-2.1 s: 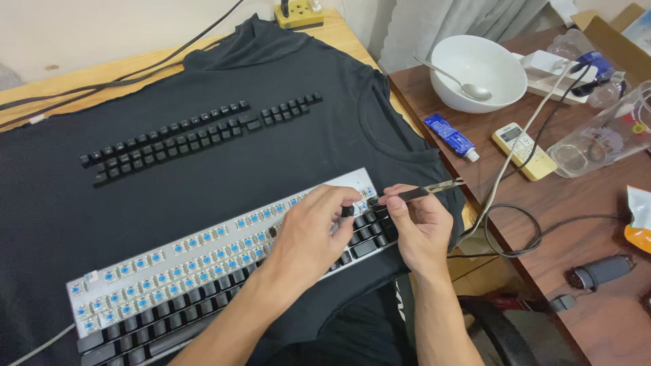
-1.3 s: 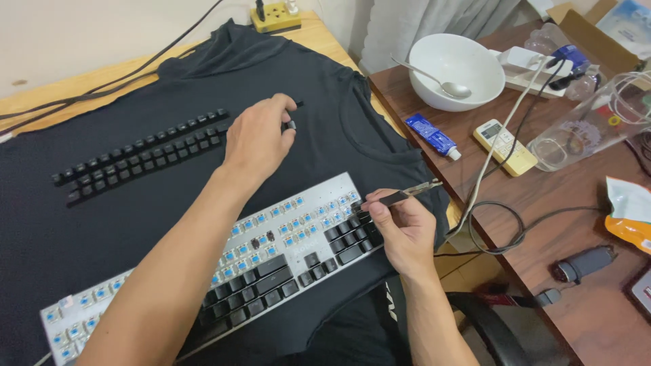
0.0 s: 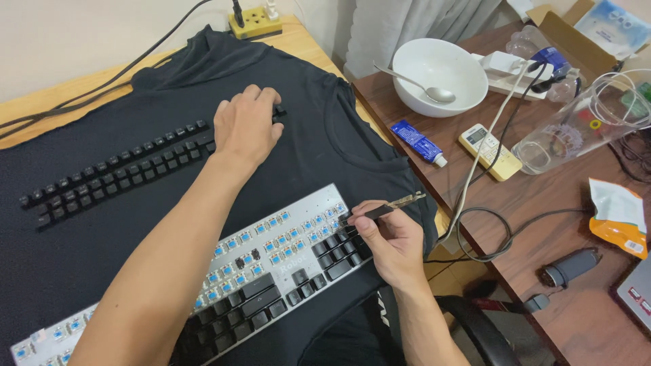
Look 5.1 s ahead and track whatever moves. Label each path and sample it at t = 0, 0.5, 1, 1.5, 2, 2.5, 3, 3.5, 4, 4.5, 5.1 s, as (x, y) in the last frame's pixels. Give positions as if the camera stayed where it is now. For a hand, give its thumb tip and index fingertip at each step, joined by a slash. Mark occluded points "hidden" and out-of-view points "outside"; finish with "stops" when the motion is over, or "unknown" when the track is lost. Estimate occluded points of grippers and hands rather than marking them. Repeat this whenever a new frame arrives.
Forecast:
wire keycap puller with black handle: (379, 211) (379, 212) (380, 206) (387, 197) (368, 199) (369, 203) stops
left hand: (275, 126)/(273, 102) (325, 203)/(333, 191) (364, 272)/(335, 225) (360, 270)/(338, 223) (354, 261)/(335, 226) (338, 221)/(348, 207) (336, 223)/(343, 215) (337, 225)/(343, 218) (334, 226)/(341, 217) (335, 223)/(342, 213) (337, 226)/(338, 212)
right hand: (361, 217)/(358, 215) (359, 217)/(357, 214) (360, 211)/(360, 202) (370, 204)/(364, 201) (373, 208)/(360, 207) (363, 220)/(366, 209) (343, 240)/(356, 226) (342, 240)/(359, 232) (347, 239)/(360, 238) stops

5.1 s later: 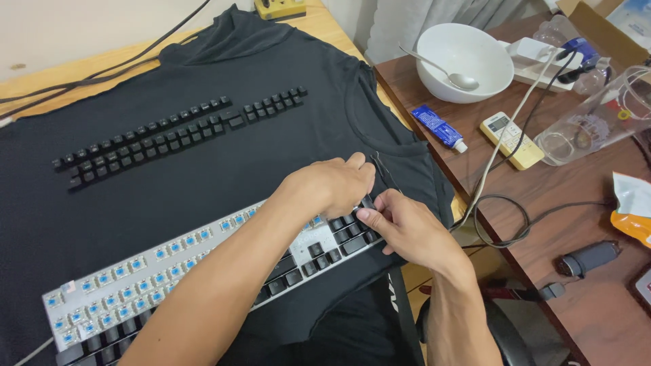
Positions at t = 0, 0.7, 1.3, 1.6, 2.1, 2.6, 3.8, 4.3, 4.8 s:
long black keycap: (367, 202) (366, 204) (366, 202) (366, 202) (366, 194) (348, 166) (308, 100) stops
left hand: (353, 204)/(355, 191) (352, 206)/(353, 186) (351, 207)/(353, 185) (354, 206)/(354, 187) (357, 186)/(355, 187) (338, 150)/(340, 154) (352, 229)/(324, 182) stops
right hand: (361, 213)/(373, 218) (362, 212)/(375, 219) (362, 212)/(375, 218) (363, 217)/(376, 216) (376, 197)/(373, 199) (351, 174)/(354, 160) (307, 108)/(314, 102) (334, 117)/(327, 115) (344, 127)/(341, 117)

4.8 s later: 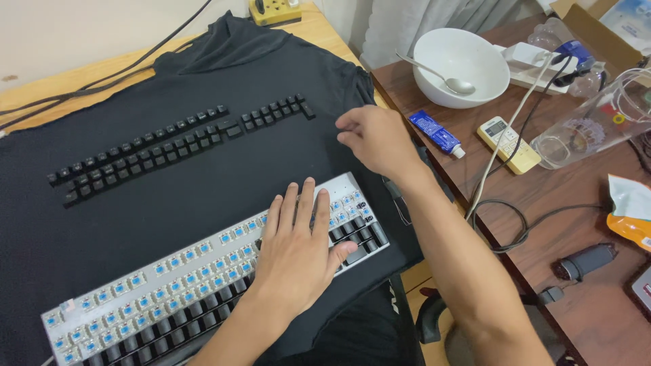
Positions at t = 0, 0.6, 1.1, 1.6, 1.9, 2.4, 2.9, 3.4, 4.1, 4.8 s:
long black keycap: (377, 234) (377, 234) (377, 234) (378, 236) (377, 233) (378, 234) (378, 234) (379, 233) (388, 228) (385, 214)
left hand: (354, 242)/(325, 192) (357, 244)/(357, 215) (353, 242)/(360, 213) (359, 242)/(372, 227) (359, 229)/(376, 222) (361, 229)/(368, 223) (365, 230)/(374, 221) (364, 230)/(366, 222) (358, 228)/(365, 228) (382, 223)/(390, 217)
right hand: (342, 136)/(338, 126) (382, 207)/(389, 200) (369, 247)/(373, 220) (369, 250)/(386, 236) (370, 248)/(387, 240) (368, 246)/(388, 252) (363, 246)/(388, 253) (363, 245)/(394, 255) (364, 247)/(397, 257) (373, 237)/(390, 236)

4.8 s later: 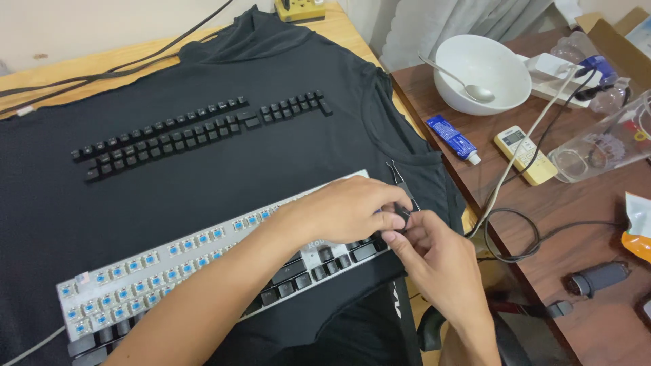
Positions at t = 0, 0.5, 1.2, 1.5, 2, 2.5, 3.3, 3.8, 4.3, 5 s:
long black keycap: (401, 212) (369, 198) (362, 199) (358, 205) (348, 205) (356, 175) (332, 120) stops
left hand: (398, 220)/(405, 216) (360, 193)/(375, 183) (351, 210)/(354, 206) (348, 217)/(354, 190) (342, 211)/(351, 192) (334, 205)/(333, 166) (348, 226)/(342, 195) (348, 227)/(344, 199) (361, 240)/(355, 215) (363, 265)/(359, 233)
right hand: (387, 234)/(403, 236) (368, 217)/(377, 209) (370, 211)/(369, 195) (366, 219)/(369, 194) (353, 229)/(363, 208) (362, 184)/(366, 173) (341, 128)/(342, 127) (339, 129)/(343, 126) (403, 168)/(416, 175) (408, 194)/(411, 184)

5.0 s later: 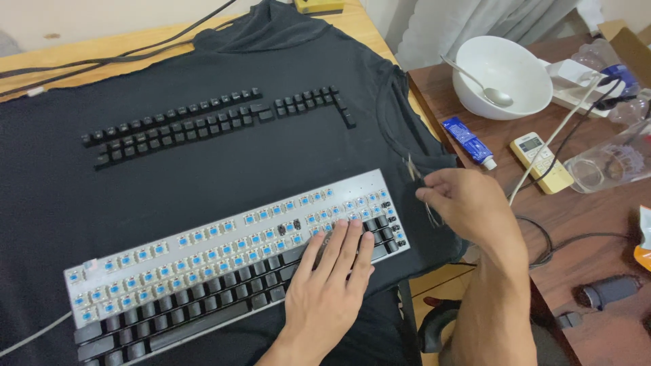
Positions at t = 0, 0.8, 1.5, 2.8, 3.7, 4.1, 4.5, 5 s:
wire keycap puller with black handle: (422, 188) (419, 208) (397, 232) (403, 231) (402, 232) (434, 233) (422, 239) (405, 237)
small black keycap: (381, 222) (381, 222) (381, 222) (381, 222) (381, 222) (394, 218) (387, 229) (373, 233)
left hand: (373, 266)/(372, 235) (365, 270)/(358, 256) (358, 270)/(358, 255) (377, 265)/(360, 213) (385, 263)/(371, 211) (384, 265)/(372, 211) (395, 244)/(388, 220) (379, 245)/(378, 218)
right hand: (421, 196)/(424, 185) (410, 197)/(418, 194) (392, 223)/(391, 216) (388, 220)/(381, 215) (393, 218)/(384, 215) (414, 212)/(404, 213) (402, 224)/(397, 222) (393, 227)/(385, 225)

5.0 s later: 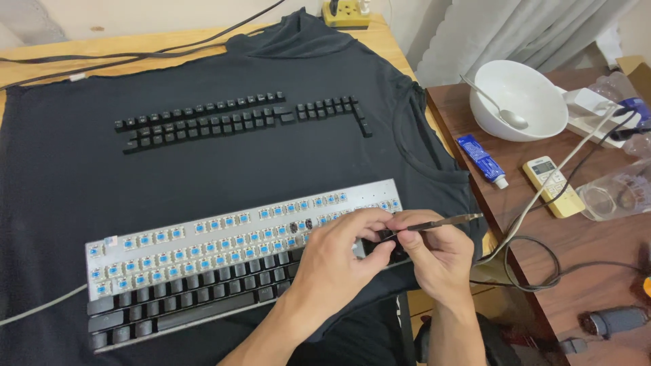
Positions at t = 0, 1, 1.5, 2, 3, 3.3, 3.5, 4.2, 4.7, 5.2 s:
wire keycap puller with black handle: (423, 227) (437, 170) (433, 173) (431, 175) (438, 179) (436, 184) (434, 187) (413, 206) (419, 204) (417, 212)
small black keycap: (384, 235) (348, 199) hidden hidden (351, 115) stops
left hand: (390, 246)/(391, 220) (350, 210)/(353, 197) (339, 130)/(342, 117) (340, 119)/(337, 127) (358, 174)/(364, 164) (386, 274)/(368, 215) (364, 278)/(366, 215) (370, 270)/(366, 216) stops
right hand: (405, 230)/(396, 228) (419, 177)/(417, 170) (416, 179)/(415, 172) (415, 181)/(413, 174) (418, 183)/(421, 174) (425, 187)/(419, 178) (427, 193)/(424, 180) (404, 212)/(400, 206) (408, 211)/(400, 205) (404, 218)/(392, 217)

